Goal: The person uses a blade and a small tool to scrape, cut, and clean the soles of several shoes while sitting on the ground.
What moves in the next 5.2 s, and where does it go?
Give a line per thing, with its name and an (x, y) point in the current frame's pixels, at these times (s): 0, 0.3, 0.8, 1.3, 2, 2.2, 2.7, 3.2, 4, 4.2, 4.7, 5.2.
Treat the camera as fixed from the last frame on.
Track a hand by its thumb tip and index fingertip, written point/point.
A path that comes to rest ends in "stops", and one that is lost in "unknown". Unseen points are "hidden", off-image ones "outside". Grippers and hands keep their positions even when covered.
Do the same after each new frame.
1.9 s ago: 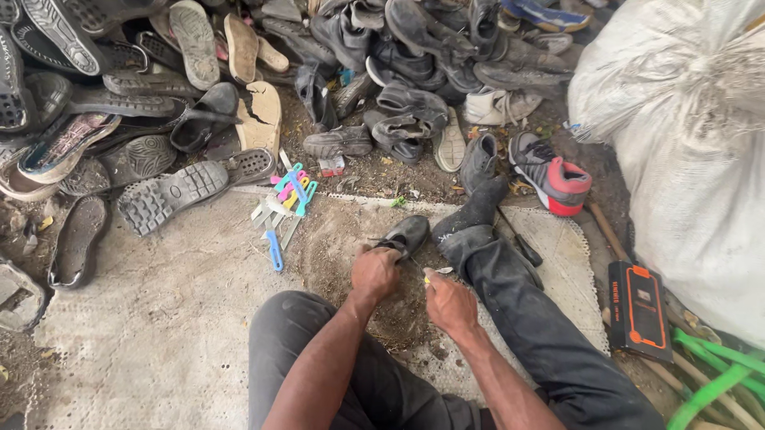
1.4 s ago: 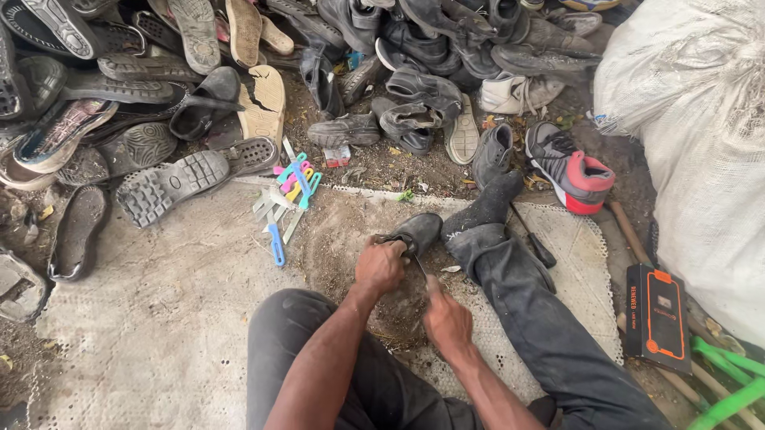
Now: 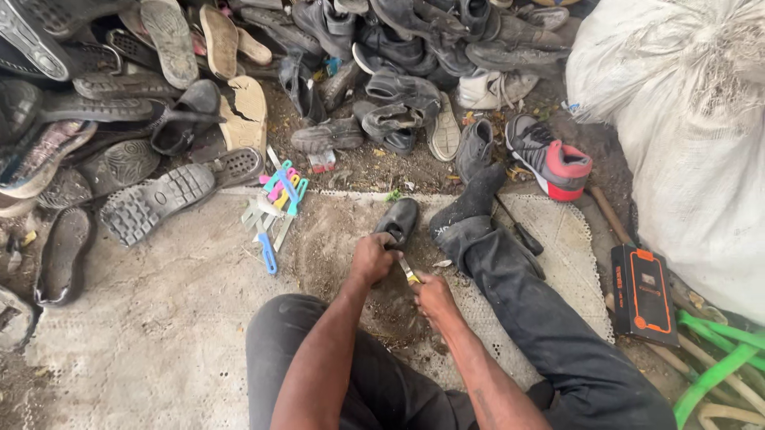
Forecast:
yellow-handled knife: (409, 272) (410, 286) (406, 296) (400, 300) (418, 306) (424, 301) (419, 312) (411, 307) (425, 299) (435, 291) (428, 297) (413, 298)
black strap shoe / its sole: (397, 225) (401, 229) (405, 229) (399, 227) (404, 233) (401, 232) (397, 227) (394, 220) (389, 235) (376, 250) (369, 258) (368, 255)
left hand: (401, 255)/(397, 248) (401, 254)/(396, 250) (405, 256)/(399, 248) (407, 253)/(402, 251) (412, 291)/(413, 284) (426, 286)/(424, 276) (424, 267)/(423, 260) (418, 257)/(418, 252) (412, 273)/(415, 267) (424, 272)/(418, 266) (419, 259)/(417, 253) (414, 247)/(414, 242)
right hand: (413, 282)/(411, 270) (410, 296)/(406, 285) (410, 311)/(406, 306) (404, 307)/(399, 301) (418, 317)/(417, 300) (422, 306)/(416, 296) (417, 319)/(418, 312) (407, 316)/(408, 311) (425, 312)/(421, 302) (434, 301)/(434, 292) (426, 309)/(429, 295) (414, 310)/(412, 306)

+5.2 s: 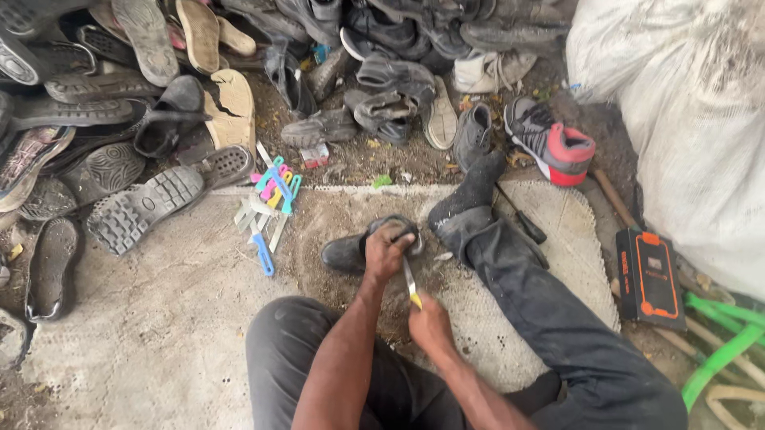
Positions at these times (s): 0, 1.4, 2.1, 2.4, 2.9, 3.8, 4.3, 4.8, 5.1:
yellow-handled knife: (412, 290) (406, 281) (411, 289) (411, 281) (410, 289) (400, 290) (407, 309) (416, 296) (427, 299)
black strap shoe / its sole: (365, 248) (389, 235) (386, 244) (389, 241) (393, 239) (386, 228) (388, 225) (405, 224) (400, 242)
left hand: (411, 239)/(412, 233) (406, 242)/(402, 240) (382, 269)/(368, 235) (393, 273)/(392, 241) (390, 258)/(380, 235) (392, 249)/(379, 234) (396, 247)/(375, 221) (412, 260)/(402, 247) (394, 254)/(399, 251)
right hand: (414, 303)/(412, 298) (409, 294)/(411, 282) (417, 302)/(414, 286) (414, 292)/(412, 276) (414, 304)/(412, 283) (406, 305)/(404, 297) (406, 322)/(406, 318) (413, 307)/(413, 301) (427, 309)/(431, 297)

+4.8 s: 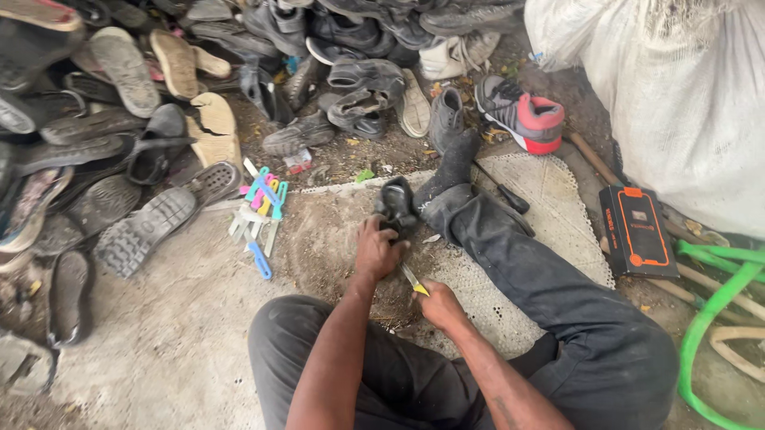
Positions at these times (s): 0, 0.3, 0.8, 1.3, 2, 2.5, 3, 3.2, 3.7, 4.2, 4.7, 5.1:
yellow-handled knife: (416, 283) (427, 284) (438, 278) (439, 288) (439, 290) (430, 289) (430, 283) (421, 282) (437, 280) (424, 280) (417, 284) (414, 286)
black strap shoe / its sole: (396, 215) (395, 233) (397, 241) (385, 236) (393, 225) (409, 230) (403, 230) (403, 230) (401, 224) (404, 216) stops
black fabric scrap: hidden hidden (388, 217) (328, 228) hidden hidden hidden hidden hidden hidden hidden hidden
black insole: hidden hidden hidden hidden hidden (407, 202) (141, 271) outside hidden hidden hidden hidden
left hand: (408, 248)/(397, 238) (390, 245)/(395, 242) (383, 234)/(385, 234) (297, 217)/(303, 219) (379, 234)/(376, 233) (398, 210)/(399, 214) (105, 315)/(106, 315) (131, 371)/(127, 365) (407, 252)/(391, 243) (410, 246)/(402, 240) (404, 237)/(403, 237) (407, 234)/(407, 237)
right hand: (414, 293)/(415, 288) (427, 294)/(431, 282) (438, 296)/(441, 281) (440, 303)/(443, 288) (441, 306)/(442, 288) (440, 305)/(439, 290) (434, 298)/(434, 290) (426, 297)/(429, 286) (441, 293)/(439, 283) (424, 285)/(424, 274) (420, 294)/(417, 292) (415, 293)/(412, 292)

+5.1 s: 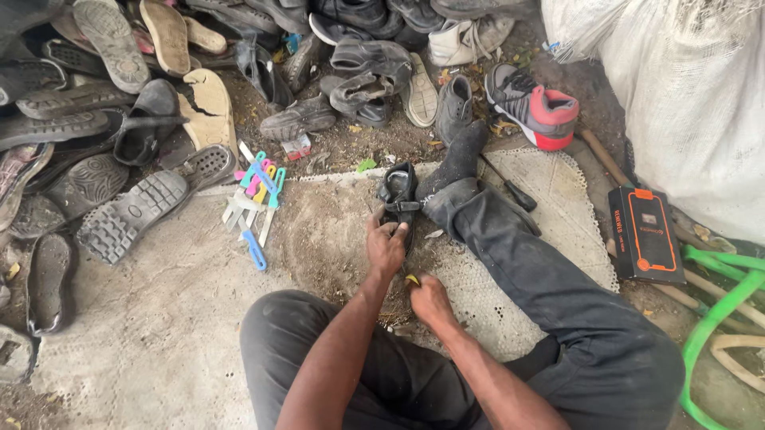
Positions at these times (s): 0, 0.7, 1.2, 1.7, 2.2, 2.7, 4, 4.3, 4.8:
yellow-handled knife: (411, 278) (416, 296) (428, 281) (431, 272) (423, 278) (411, 294) (406, 271) (412, 254) (402, 276)
black strap shoe / its sole: (398, 207) (395, 209) (374, 230) (362, 248) (356, 245) (358, 241) (353, 258) (380, 266) (382, 261)
left hand: (404, 224)/(404, 227) (400, 223)/(402, 227) (397, 242)/(388, 245) (414, 244)/(407, 239) (412, 234)/(396, 236) (410, 232)/(397, 228) (403, 226)/(393, 222) (394, 214)/(382, 214) (394, 213)/(386, 213)
right hand: (412, 286)/(409, 284) (418, 303)/(416, 294) (435, 290)/(428, 275) (432, 282)/(431, 273) (423, 288)/(422, 275) (410, 306)/(412, 298) (409, 280)/(406, 272) (414, 264)/(412, 253) (405, 285)/(402, 279)

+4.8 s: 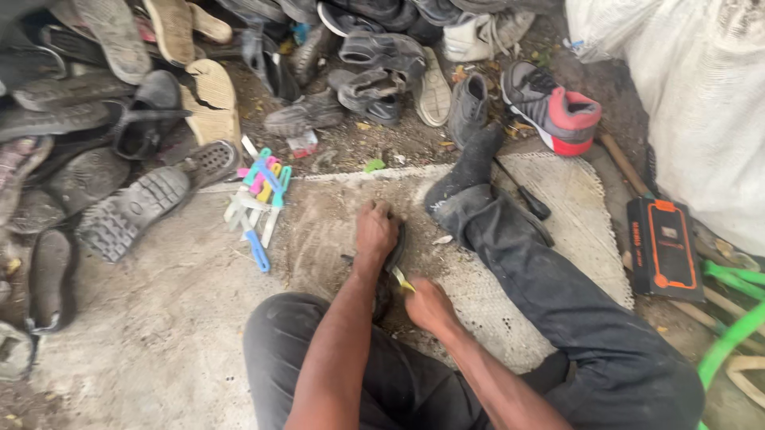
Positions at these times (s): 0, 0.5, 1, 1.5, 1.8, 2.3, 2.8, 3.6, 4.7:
yellow-handled knife: (403, 281) (401, 312) (443, 284) (432, 292) (420, 263) (406, 256) (420, 263) (459, 291) (452, 263)
black strap shoe / its sole: (382, 265) (386, 254) (379, 245) (385, 231) (385, 231) (382, 228) (390, 233) (382, 242) outside
black shoe upper piece: hidden hidden (311, 235) (305, 220) (305, 220) (305, 220) (305, 220) hidden hidden
left hand: (397, 215)/(389, 215) (399, 213)/(389, 212) (282, 199)/(283, 212) (378, 249)/(377, 221) (384, 261)/(375, 230) (386, 261)/(373, 230) (367, 239)/(369, 234) (100, 377)/(72, 373) outside
right hand: (405, 291)/(403, 284) (406, 318)/(404, 317) (447, 301)/(447, 284) (437, 307)/(438, 284) (427, 279)/(425, 258) (413, 272)/(410, 253) (428, 274)/(424, 254) (473, 312)/(466, 284) (460, 276)/(458, 253)

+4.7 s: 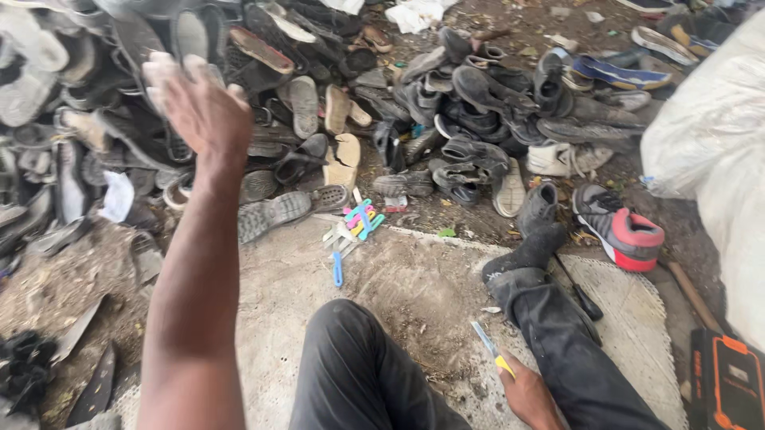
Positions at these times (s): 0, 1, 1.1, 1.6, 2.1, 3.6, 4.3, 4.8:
yellow-handled knife: (495, 352) (476, 343) (479, 346) (500, 346) (497, 331) (481, 330) (476, 344) (473, 348)
dusty dark gray shoe: (459, 176) (469, 178) (459, 215) (442, 274) (433, 281) (440, 285) stops
left hand: (238, 99)/(195, 71) (450, 208)/(446, 200) (436, 248)/(436, 238) (451, 304)/(434, 261) (443, 306)/(445, 273) (450, 295)/(456, 283) (450, 299)/(458, 288) (451, 301)/(459, 292)
right hand: (500, 367)/(502, 346) (486, 363)/(490, 344) (485, 360)/(492, 342) (498, 354)/(502, 332) (505, 343)/(505, 329) (494, 348)/(490, 338) (485, 362)/(486, 342) (478, 363)/(479, 347)

